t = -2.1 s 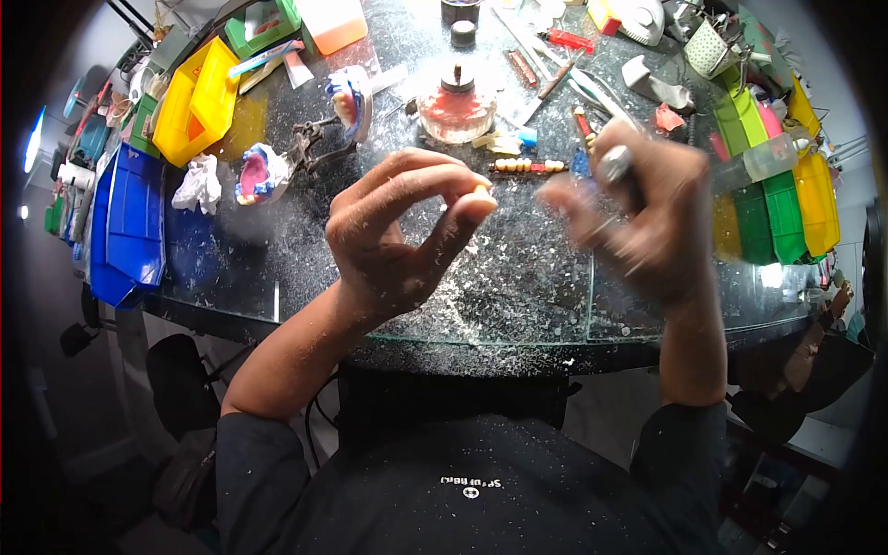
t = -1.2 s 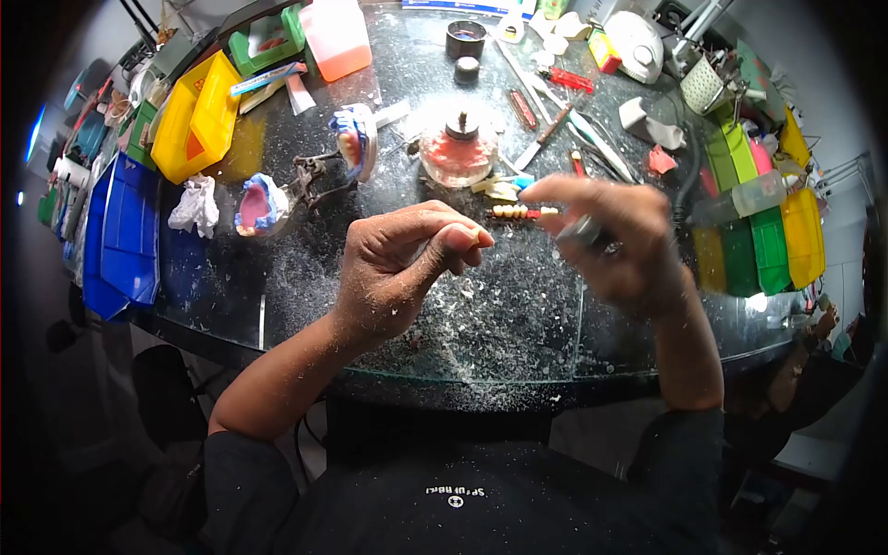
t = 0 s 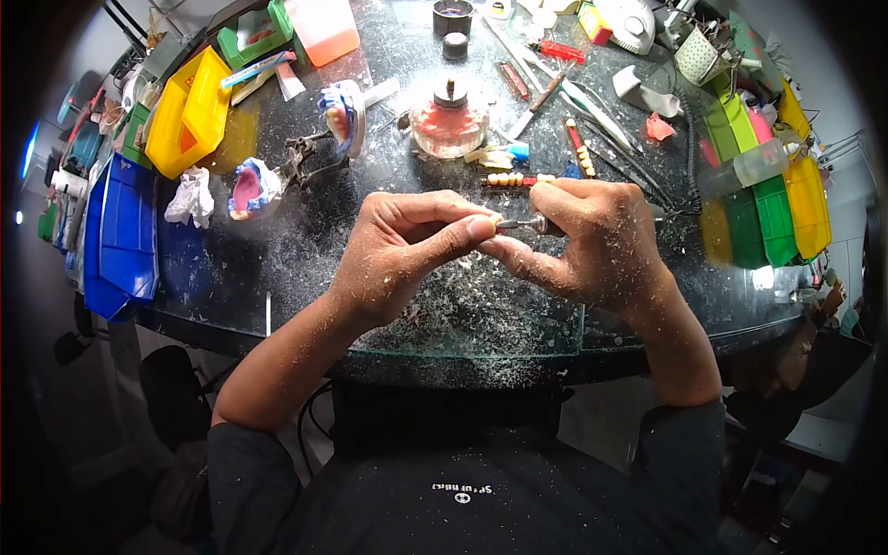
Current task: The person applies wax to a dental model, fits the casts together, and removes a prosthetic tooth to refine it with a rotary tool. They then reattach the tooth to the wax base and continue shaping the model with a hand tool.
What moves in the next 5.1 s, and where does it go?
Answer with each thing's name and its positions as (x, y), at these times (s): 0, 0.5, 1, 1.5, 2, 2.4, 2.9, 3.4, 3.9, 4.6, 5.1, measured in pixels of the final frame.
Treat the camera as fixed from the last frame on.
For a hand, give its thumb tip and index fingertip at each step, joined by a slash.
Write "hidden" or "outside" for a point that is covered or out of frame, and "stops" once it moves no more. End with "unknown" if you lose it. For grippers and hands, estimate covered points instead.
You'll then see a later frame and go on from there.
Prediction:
rotary handpiece: (558, 225) (559, 231) (560, 229) (564, 272) (570, 235) (556, 239) (555, 236) (563, 265) (563, 267) (544, 210) (545, 218)
small prosthetic tooth: (495, 219) (499, 229) (500, 237) (500, 231) (499, 238) (498, 244) (498, 237) (502, 224) (498, 218) (486, 205) (486, 210)
left hand: (482, 229)/(493, 228) (482, 243)/(493, 233) (485, 244)/(494, 235) (493, 241)/(503, 225) (496, 254)/(500, 225) (493, 255)/(492, 227) (492, 259)/(498, 228) (480, 241)/(492, 216) (490, 235)/(503, 206) (473, 212)/(477, 189) (465, 214)/(479, 196)
right hand: (492, 256)/(556, 228) (495, 262)/(565, 233) (501, 261)/(568, 233) (520, 255)/(523, 211) (509, 272)/(538, 214) (495, 271)/(557, 241) (492, 275)/(558, 241) (517, 247)/(524, 224) (524, 257)/(514, 211) (494, 245)/(532, 203) (486, 246)/(550, 225)

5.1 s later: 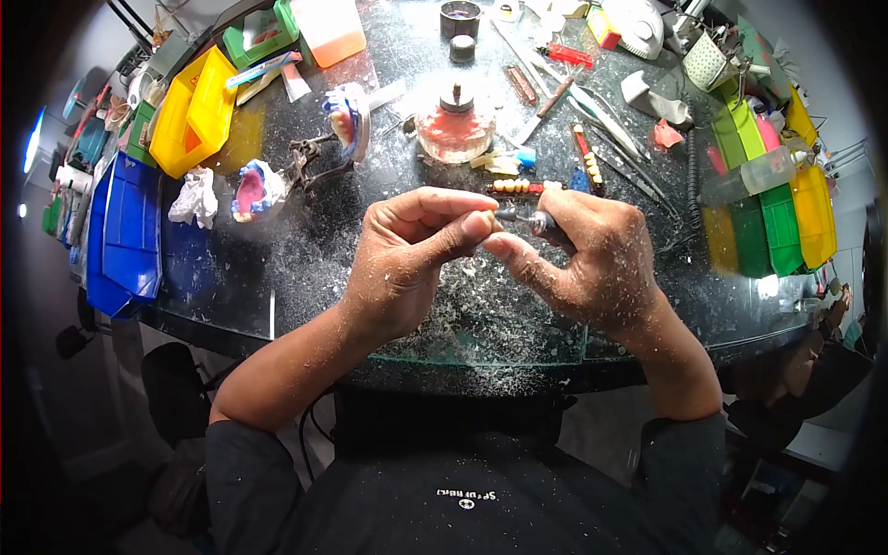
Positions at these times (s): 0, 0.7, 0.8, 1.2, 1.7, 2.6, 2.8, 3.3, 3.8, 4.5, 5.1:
rotary handpiece: (551, 228) (547, 223) (547, 228) (548, 226) (547, 232) (548, 228) (548, 227) (574, 247) (584, 278) (557, 222) (556, 233)
small prosthetic tooth: (491, 219) (491, 216) (497, 221) (495, 220) (494, 223) (495, 223) (493, 221) (505, 230) (509, 226) (499, 221) (497, 229)
left hand: (469, 223)/(484, 204) (474, 228)/(482, 207) (473, 226)/(481, 205) (472, 226)/(480, 205) (475, 229)/(480, 209) (477, 234)/(479, 213) (474, 231)/(479, 211) (491, 230)/(490, 195) (497, 242)/(501, 214) (487, 234)/(485, 212) (484, 234)/(482, 218)
right hand: (490, 255)/(555, 235) (488, 249)/(554, 241) (485, 254)/(551, 240) (488, 254)/(555, 242) (487, 254)/(557, 245) (489, 255)/(557, 246) (489, 255)/(556, 243) (524, 255)/(512, 197) (534, 253)/(526, 215) (496, 256)/(553, 223) (493, 258)/(568, 242)

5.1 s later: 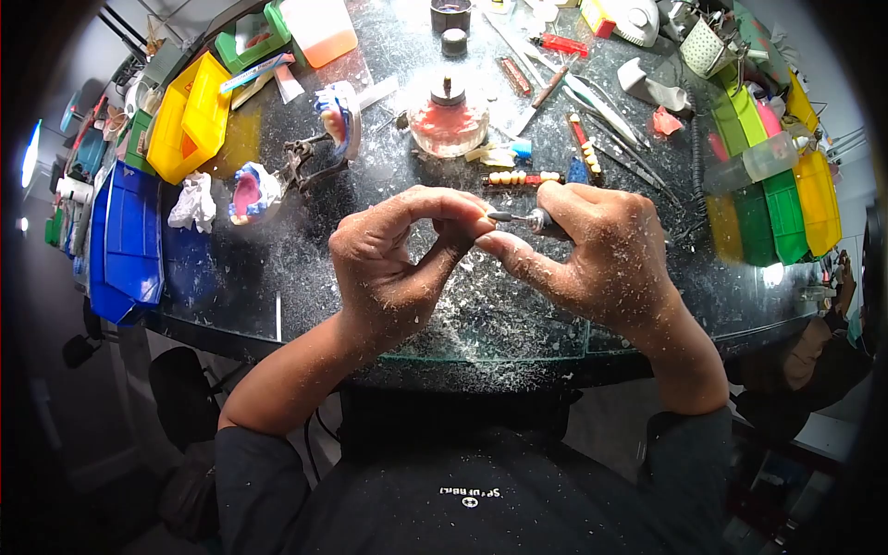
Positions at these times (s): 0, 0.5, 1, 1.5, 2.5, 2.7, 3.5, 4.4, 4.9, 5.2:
rotary handpiece: (549, 223) (549, 220) (548, 219) (547, 223) (655, 77) (649, 51) (664, 76) stops
small prosthetic tooth: (490, 222) (490, 220) (489, 219) (490, 221) (477, 198) (474, 190) (535, 252) (547, 152) (570, 148) (605, 128)
articulator with dental casts: (298, 158) (298, 158) (298, 158) (298, 158) (298, 158) (298, 158) (298, 158) (297, 170) (299, 178) (275, 135)
left hand: (477, 227)/(474, 211) (477, 229)/(476, 213) (475, 232)/(472, 209) (472, 229)/(472, 207) (460, 206)/(454, 187) (447, 199)/(447, 179) (462, 318)/(444, 218) (275, 224)/(244, 172) (220, 196)/(251, 141) (189, 93)/(267, 94)
right hand: (487, 251)/(564, 233) (492, 252)/(565, 232) (489, 253)/(561, 227) (485, 256)/(556, 230) (639, 69)/(646, 79) (633, 44)/(633, 32) (477, 305)/(436, 286) (557, 235)/(559, 234) (593, 207)/(596, 213) (645, 176)/(642, 150)

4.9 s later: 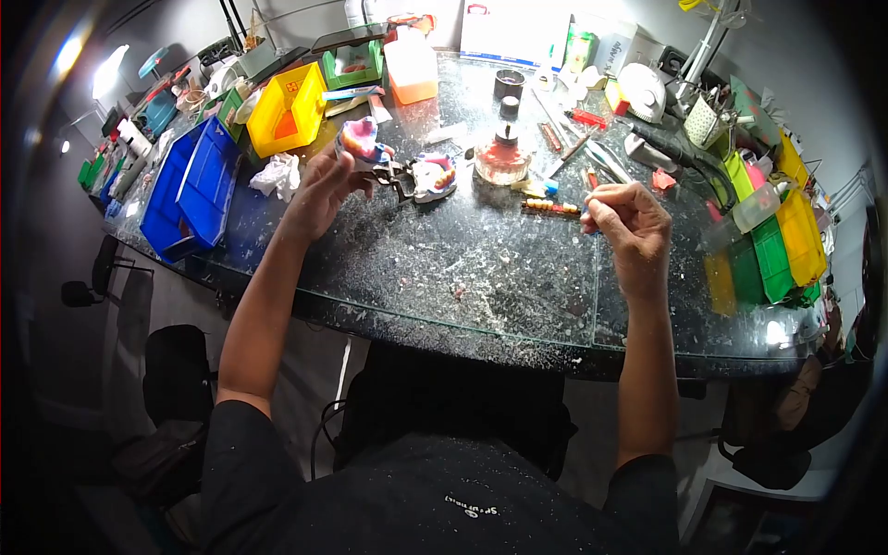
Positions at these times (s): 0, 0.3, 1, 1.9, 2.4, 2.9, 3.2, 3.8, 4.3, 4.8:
small prosthetic tooth: (587, 203) (616, 185) (613, 269) stops
articulator with dental casts: (394, 169) (388, 133) (430, 100) (426, 204) (418, 214) (420, 215) (422, 219) stops
wax knife with dark handle: (570, 150) (570, 150) (570, 150) (559, 148) (677, 156) (582, 131) (577, 136) stops
left hand: (348, 151)/(369, 130) (360, 73)/(391, 102) (492, 66)/(459, 83) (411, 123)/(439, 135) (413, 129)/(436, 147) (413, 124)/(441, 154) (414, 124)/(453, 155) (432, 128)/(465, 161) (419, 129)/(448, 163) (419, 128)/(452, 162)
right hand: (597, 203)/(598, 204) (628, 183)/(626, 166) (647, 192)/(646, 178) (571, 153)/(558, 144) (667, 129)/(653, 127) (595, 122)/(585, 116) (590, 131)/(581, 122) unknown

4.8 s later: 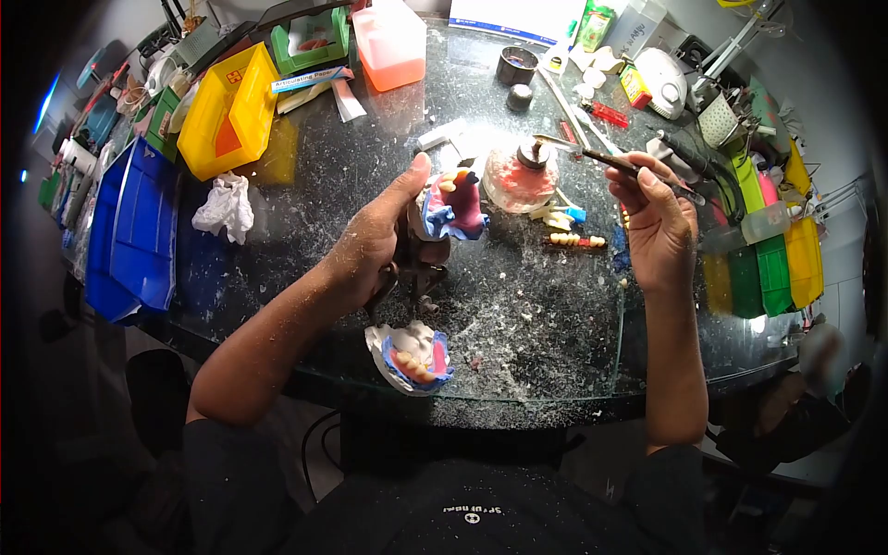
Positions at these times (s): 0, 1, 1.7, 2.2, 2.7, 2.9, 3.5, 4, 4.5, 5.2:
articulator with dental casts: (423, 277) (433, 284) (441, 284) (439, 285) (440, 285) (440, 287) (423, 242) (428, 219) (425, 225) (416, 269)
wax knife with dark handle: (616, 165) hidden (562, 205) (548, 222) (552, 218) (552, 218) (632, 164) (617, 164) stops
left hand: (419, 155)/(464, 199) (414, 156)/(473, 194) (415, 168)/(468, 199) (415, 171)/(476, 200) (416, 169)/(473, 198) (416, 168)/(473, 195) (367, 142)/(433, 152) (349, 129)/(420, 141) (359, 135)/(413, 141) (411, 150)/(438, 215)

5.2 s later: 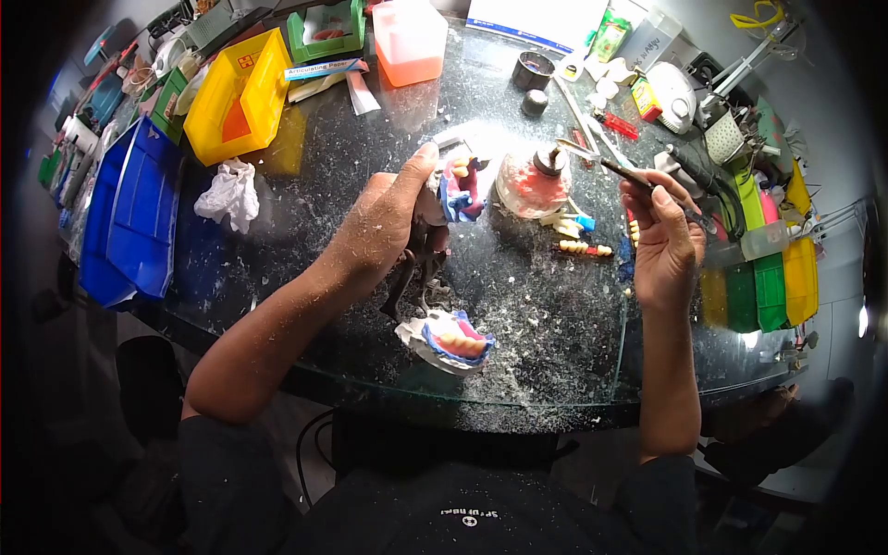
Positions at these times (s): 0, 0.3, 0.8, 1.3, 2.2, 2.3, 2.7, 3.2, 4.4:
articulator with dental casts: (430, 269) (428, 270) (430, 275) (429, 276) (429, 275) (428, 275) (429, 275) (428, 275) (414, 232)
wax knife with dark handle: (631, 176) (629, 176) (583, 233) (580, 237) (586, 232) (586, 231) (586, 234) (585, 230) (712, 193)
left hand: (434, 149)/(454, 215) (436, 150)/(452, 221) (444, 156)/(461, 222) (441, 153)/(448, 243) (438, 146)/(453, 244) (438, 150)/(450, 247) (435, 150)/(449, 244) (441, 155)/(468, 210) (391, 112)/(427, 137)
right hand: (663, 194)/(650, 174) (663, 197)/(648, 176) (621, 257)/(614, 222) (627, 257)/(614, 225) (635, 251)/(619, 220) (634, 251)/(617, 220) (639, 250)/(617, 221) (639, 246)/(614, 219) (707, 193)/(697, 178)

